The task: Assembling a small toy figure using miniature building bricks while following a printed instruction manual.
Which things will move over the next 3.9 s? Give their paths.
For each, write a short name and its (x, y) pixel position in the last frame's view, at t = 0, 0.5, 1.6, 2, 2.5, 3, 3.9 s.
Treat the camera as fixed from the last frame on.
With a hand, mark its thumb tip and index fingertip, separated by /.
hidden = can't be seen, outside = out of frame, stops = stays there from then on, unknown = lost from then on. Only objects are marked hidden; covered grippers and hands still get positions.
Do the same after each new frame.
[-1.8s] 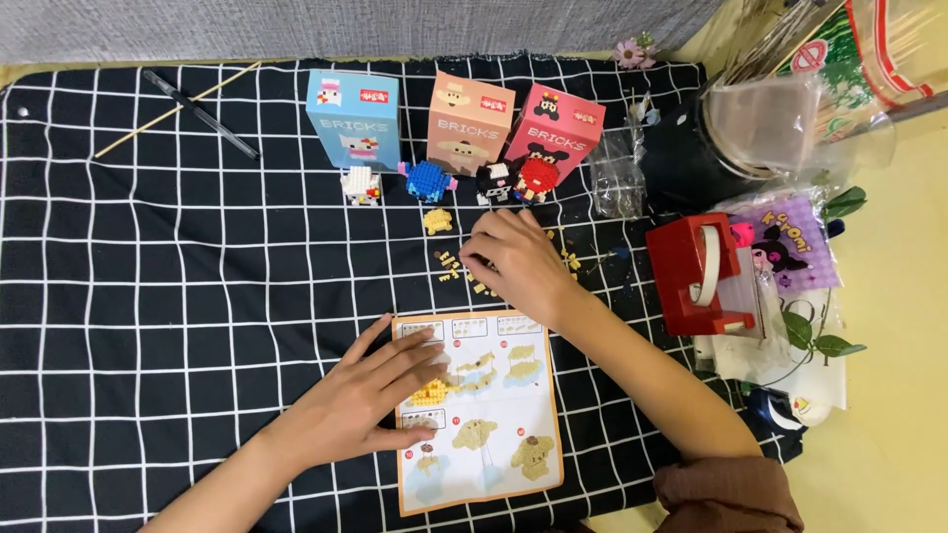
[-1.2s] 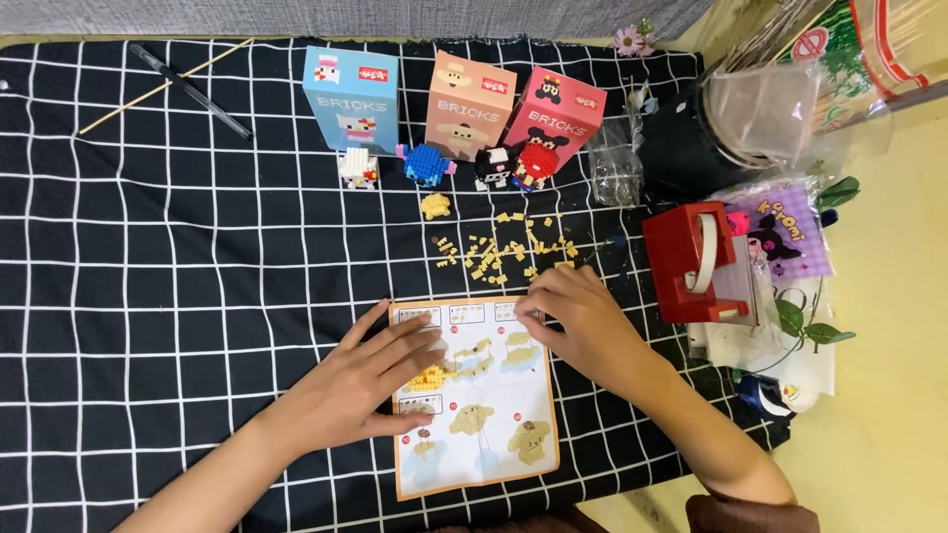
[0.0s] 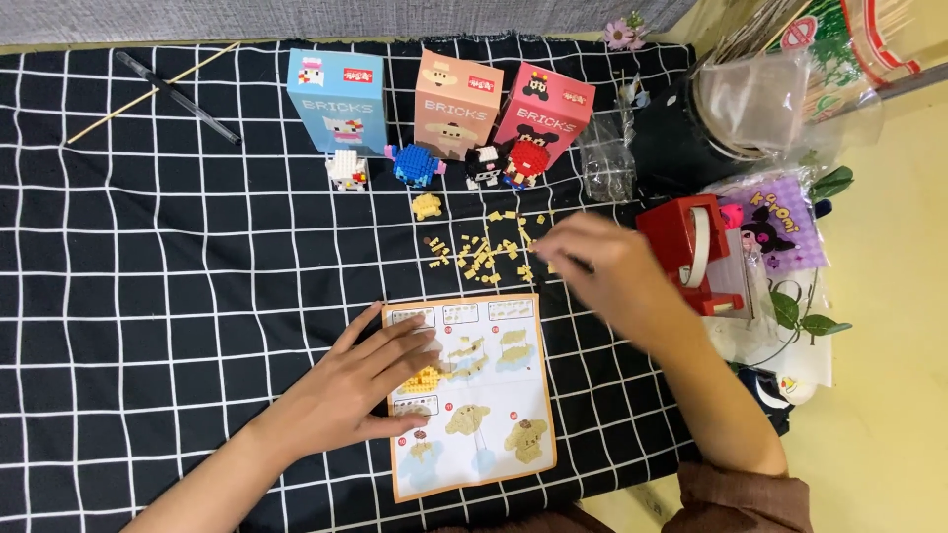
right hand: (544, 262)/(527, 253) (543, 255)/(536, 252) (546, 233)/(535, 225) (524, 243)/(513, 230) (512, 268)/(497, 269) (523, 254)/(497, 257) (530, 285)/(528, 285)

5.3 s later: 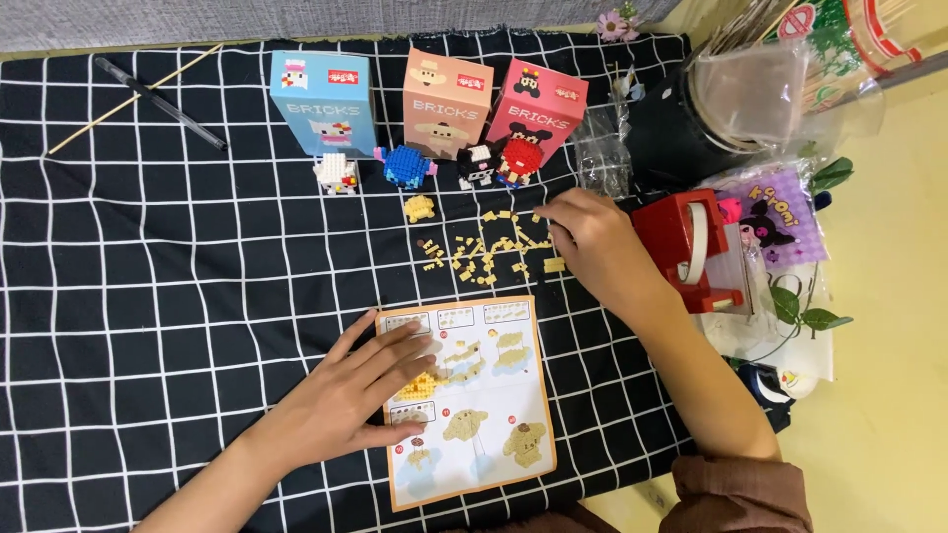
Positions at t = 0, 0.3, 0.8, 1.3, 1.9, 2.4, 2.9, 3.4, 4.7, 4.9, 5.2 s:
tiny yellow brick: hidden hidden hidden hidden (546, 245) (524, 286) (497, 336) stops
left hand: (425, 431)/(436, 360) (425, 432)/(436, 363) (423, 433)/(437, 365) (418, 421)/(427, 369) (416, 417)/(427, 369) (419, 416)/(423, 374) (418, 416)/(424, 369) (419, 416)/(428, 366) (420, 417)/(427, 368) (421, 417)/(427, 365) (424, 427)/(432, 332)
right hand: (551, 229)/(533, 212) (549, 218)/(531, 206) (564, 243)/(551, 241) (569, 249)/(559, 247) (552, 246)/(548, 250) (505, 326)/(487, 320) (547, 253)/(531, 250) (523, 268)/(524, 276) (522, 256)/(465, 250) (554, 243)/(504, 229) (582, 272)/(534, 244)

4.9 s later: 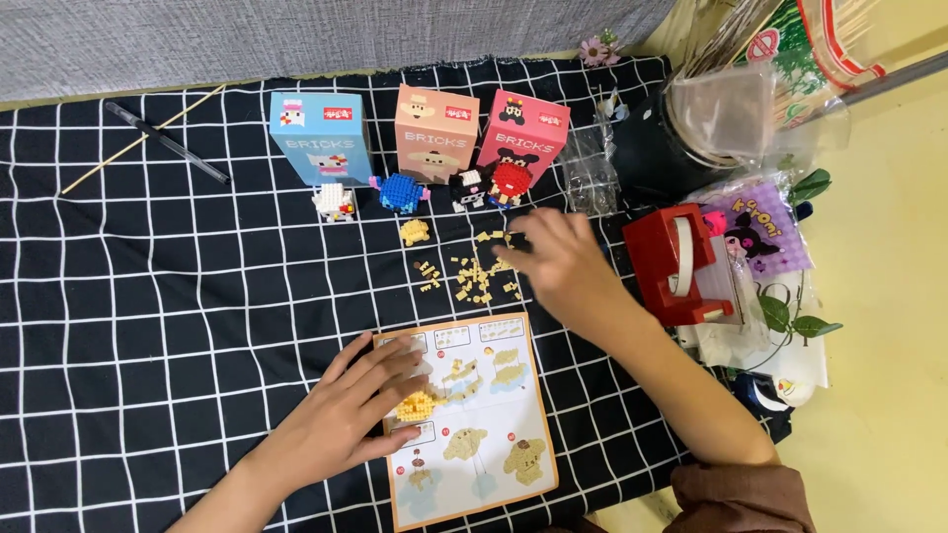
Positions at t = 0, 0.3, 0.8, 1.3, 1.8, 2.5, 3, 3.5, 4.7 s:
left hand: (421, 435)/(426, 383) (425, 445)/(430, 351) (427, 453)/(431, 351) (426, 459)/(435, 361) stops
right hand: (547, 259)/(498, 248) (575, 287)/(528, 261) (561, 312)/(497, 275) (576, 305)/(520, 261) (583, 275)/(533, 230) (573, 287)/(557, 284) (550, 287)/(549, 283) (552, 285)/(552, 283) (557, 288)/(551, 290)

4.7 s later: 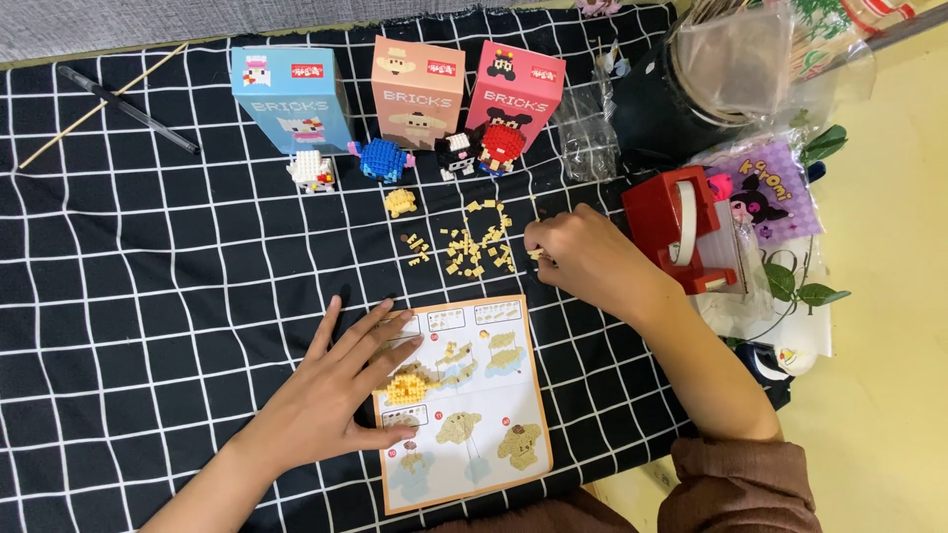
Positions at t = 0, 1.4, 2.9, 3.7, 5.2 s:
flat yellow brick plate: (536, 255) (495, 407) stops
right hand: (553, 259)/(547, 262) (466, 258)/(458, 233) (506, 405)/(503, 429) (544, 249)/(521, 242) (471, 277)/(457, 269)

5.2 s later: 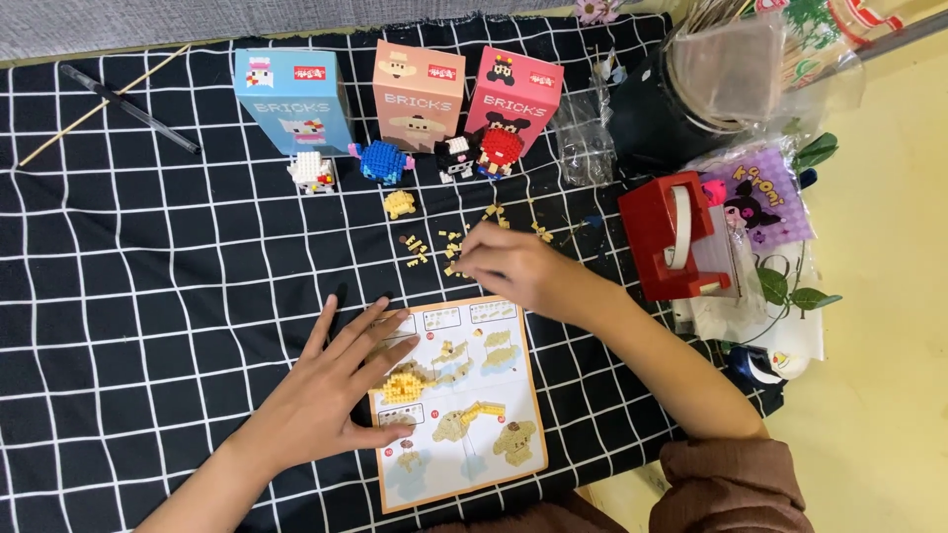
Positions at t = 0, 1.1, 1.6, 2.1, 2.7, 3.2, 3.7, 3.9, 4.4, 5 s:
small yellow brick: hidden hidden hidden hidden (496, 209) (495, 209) (502, 335) hidden hidden hidden
right hand: (469, 280)/(455, 272) (466, 287)/(443, 285) (471, 293)/(444, 289) (480, 245)/(468, 238) (499, 212)/(487, 201) (497, 215)/(492, 208) (498, 365)/(495, 366) (494, 378)/(487, 386) (534, 398)/(490, 409) (495, 400)/(478, 383)

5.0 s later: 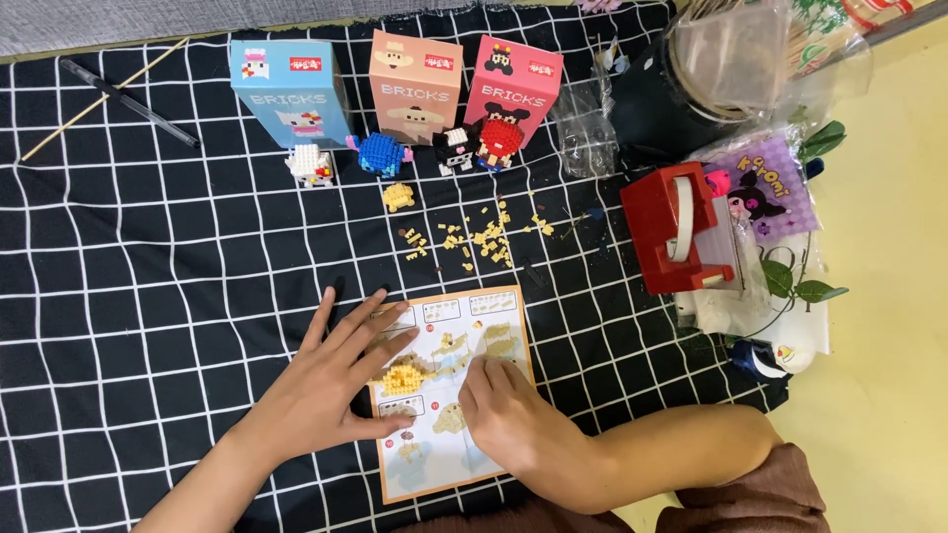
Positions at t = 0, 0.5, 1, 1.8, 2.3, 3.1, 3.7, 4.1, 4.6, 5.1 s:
right hand: (495, 393)/(478, 375) (487, 397)/(472, 381) (582, 273)/(569, 287) (521, 217)/(509, 210) (515, 222)/(503, 220) (519, 225)/(519, 225) (528, 233)/(524, 230) (521, 239)/(520, 234) (493, 378)/(476, 389) (555, 285)/(541, 273)

